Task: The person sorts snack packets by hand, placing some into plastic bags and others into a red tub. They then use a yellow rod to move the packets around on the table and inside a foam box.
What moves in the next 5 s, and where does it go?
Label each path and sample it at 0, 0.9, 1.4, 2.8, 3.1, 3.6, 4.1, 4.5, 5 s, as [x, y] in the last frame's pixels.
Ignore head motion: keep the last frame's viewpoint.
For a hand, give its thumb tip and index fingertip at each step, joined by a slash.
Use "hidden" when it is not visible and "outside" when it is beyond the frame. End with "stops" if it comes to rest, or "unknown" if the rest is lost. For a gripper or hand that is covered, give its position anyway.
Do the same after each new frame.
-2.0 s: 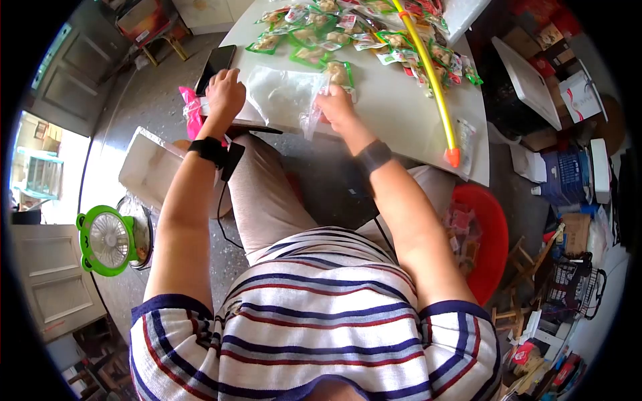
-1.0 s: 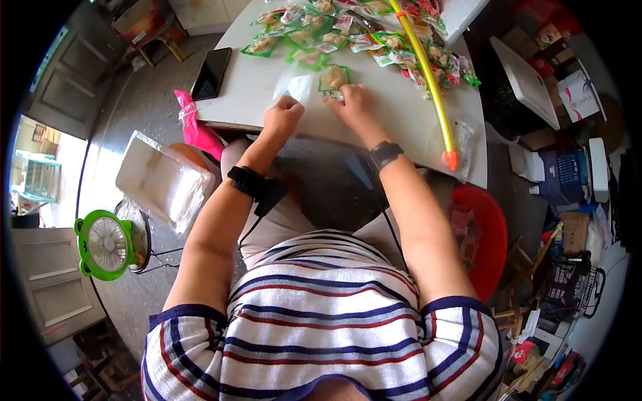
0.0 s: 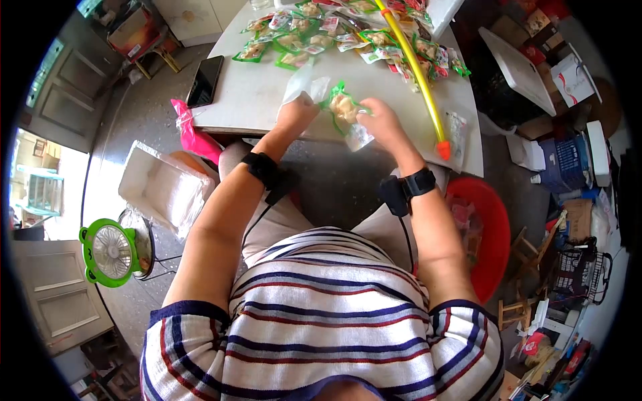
clear plastic bag: [304, 88] [310, 92] [318, 103] [285, 95] [301, 84] [307, 81] [318, 78] [320, 78] [310, 91]
green-edged snack packet: [347, 114] [354, 118] [345, 122] [321, 90] [321, 90] [323, 91] [333, 88] [336, 86] [316, 91]
left hand: [317, 107]/[310, 108] [318, 110]/[316, 109] [326, 119]/[323, 119] [331, 105]/[329, 106] [327, 106]/[324, 106] [329, 112]/[327, 110] [328, 115]/[328, 107] [325, 118]/[321, 111] [340, 127]/[335, 126]
right hand: [360, 116]/[359, 105] [366, 116]/[365, 107] [349, 118]/[345, 115] [339, 99]/[336, 95] [335, 107]/[331, 106] [336, 112]/[332, 113] [344, 103]/[342, 100] [351, 101]/[350, 95] [357, 102]/[354, 94]

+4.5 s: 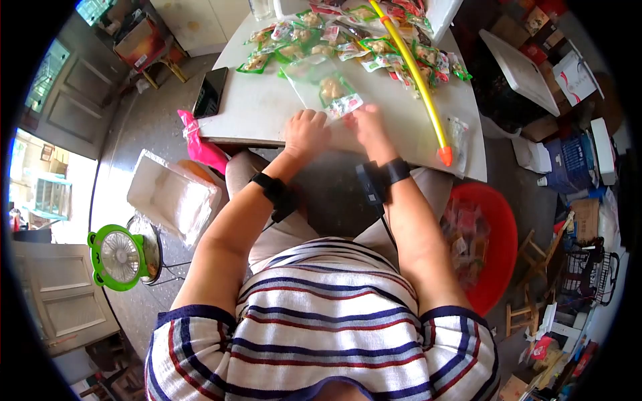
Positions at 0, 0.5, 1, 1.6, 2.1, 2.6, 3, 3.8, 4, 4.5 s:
clear plastic bag: [321, 88] [312, 101] [322, 104] [322, 104] [314, 104] [306, 105] stops
green-edged snack packet: [337, 95] [318, 101] [317, 98] [317, 98] [316, 99] [316, 99] [315, 98] [309, 98] [306, 95] [317, 98]
green-edged snack packet: [254, 63] [254, 63] [260, 57] [268, 56] [356, 108] [394, 124] [378, 122] [326, 118] [314, 118] [307, 117]
left hand: [326, 127]/[322, 121] [342, 137]/[336, 135] [251, 72]/[256, 58] [246, 52]/[250, 51] [328, 90]/[337, 91] [345, 130]/[338, 128] [339, 122]/[335, 124] [342, 133]/[337, 132] [341, 136]/[336, 135] [335, 152]/[336, 133]
right hand: [353, 109]/[351, 104] [358, 111]/[355, 103] [372, 115]/[376, 107] [374, 111]/[378, 107] [381, 108]/[377, 99] [407, 129]/[405, 120] [390, 127]/[387, 118] [347, 120]/[343, 119] [343, 121]/[339, 120] [360, 103]/[366, 95]

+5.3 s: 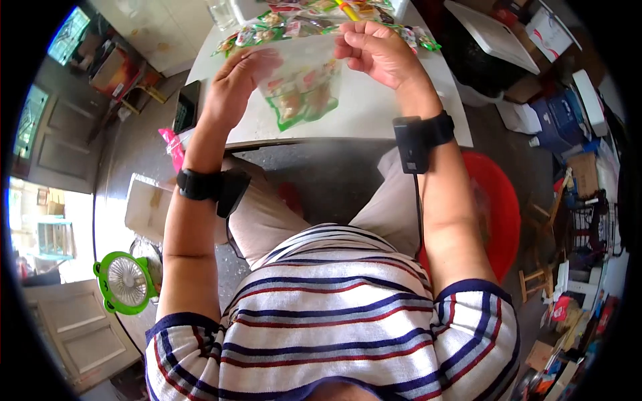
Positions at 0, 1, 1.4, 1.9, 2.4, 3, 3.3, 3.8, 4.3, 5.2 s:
clear plastic bag: [299, 78] [487, 191] [476, 226] [468, 252] hidden hidden hidden hidden hidden hidden
green-edged snack packet: [317, 92] [473, 186] hidden hidden hidden hidden hidden hidden hidden hidden
green-edged snack packet: [289, 102] [470, 198] hidden hidden hidden hidden hidden hidden hidden hidden
clear plastic bag: hidden hidden hidden hidden hidden hidden hidden [191, 231] [159, 217] [220, 108]
yellow rod with orange ends: [347, 10] [347, 10] [347, 10] [347, 10] [347, 10] [347, 10] [347, 10] [347, 10] [358, 40] [330, 36]
left hand: [252, 59]/[269, 52] [311, 178]/[316, 177] [296, 189]/[296, 188] [294, 189]/[294, 186] [293, 192]/[293, 186] [230, 172]/[228, 167] [185, 213]/[177, 209] [181, 229]/[182, 231] [149, 231]/[149, 234] [246, 122]/[245, 119]
right hand: [350, 34]/[341, 30] [502, 195]/[500, 194] [483, 229]/[483, 230] [473, 261]/[477, 261] [460, 257]/[459, 258] [443, 163]/[443, 159] [410, 161]/[409, 155] [400, 164]/[400, 157] [422, 105]/[429, 94] [370, 87]/[373, 74]

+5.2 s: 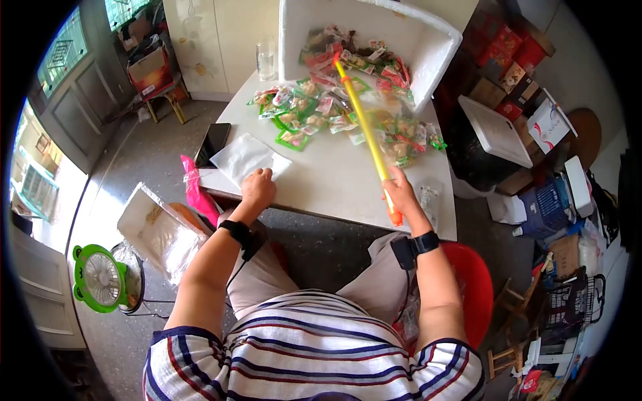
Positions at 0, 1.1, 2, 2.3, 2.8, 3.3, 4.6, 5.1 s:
yellow rod with orange ends: [368, 135] [347, 154] [333, 152] [359, 174] [422, 113] [414, 134] [417, 155] [390, 108]
pile of snack packets: [351, 105] [342, 106] [338, 113] [337, 111] [342, 115] [344, 116] [346, 115] [340, 109]
right hand: [384, 181]/[388, 168] [369, 215]/[374, 202] [356, 205]/[360, 190] [401, 241]/[400, 224] [421, 139]/[426, 135] [418, 164]/[419, 162] [427, 212]/[432, 200] [386, 115]/[384, 117]

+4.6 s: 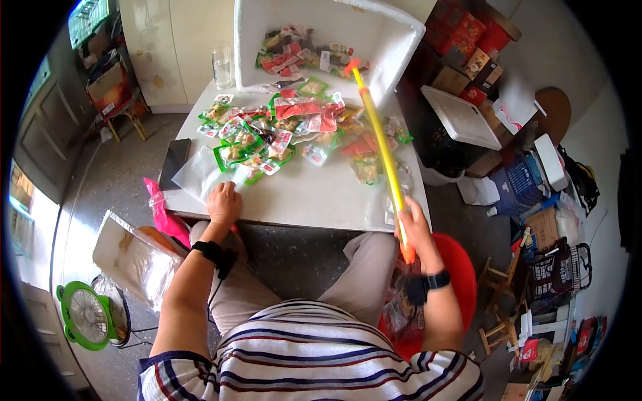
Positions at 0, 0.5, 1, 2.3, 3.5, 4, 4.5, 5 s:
yellow rod with orange ends: [383, 152] [351, 105] [356, 132] [333, 85] [309, 90] [345, 140] [346, 88] [306, 88]
pile of snack packets: [306, 122] [300, 114] [294, 114] [284, 117] stops
right hand: [399, 212]/[402, 199] [348, 115]/[346, 118] [380, 169]/[378, 162] [350, 116]/[349, 112] [321, 112]/[322, 110] [382, 189]/[380, 177] [365, 126]/[366, 118] [310, 112]/[315, 105]

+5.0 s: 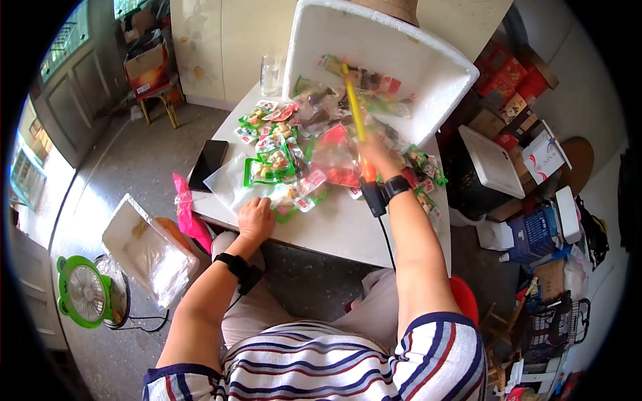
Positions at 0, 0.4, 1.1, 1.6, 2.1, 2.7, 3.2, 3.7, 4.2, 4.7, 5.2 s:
yellow rod with orange ends: [356, 115] [372, 110] [357, 108] [367, 147] [406, 173] [352, 134] [367, 188] [362, 160] [403, 182] [401, 121] [409, 156]
pile of snack packets: [329, 144] [331, 144] [329, 144] [330, 148] [340, 151] [332, 150] [342, 159] [339, 155] [346, 157] [339, 151] [343, 152]
right hand: [357, 141]/[362, 134] [376, 143]/[382, 136] [357, 128]/[362, 125] [382, 187]/[383, 176] [433, 232]/[431, 217] [365, 166]/[367, 154] [411, 259]/[407, 239] [385, 200]/[382, 190] [434, 262]/[435, 241] [403, 154]/[410, 149] [420, 199]/[424, 185]

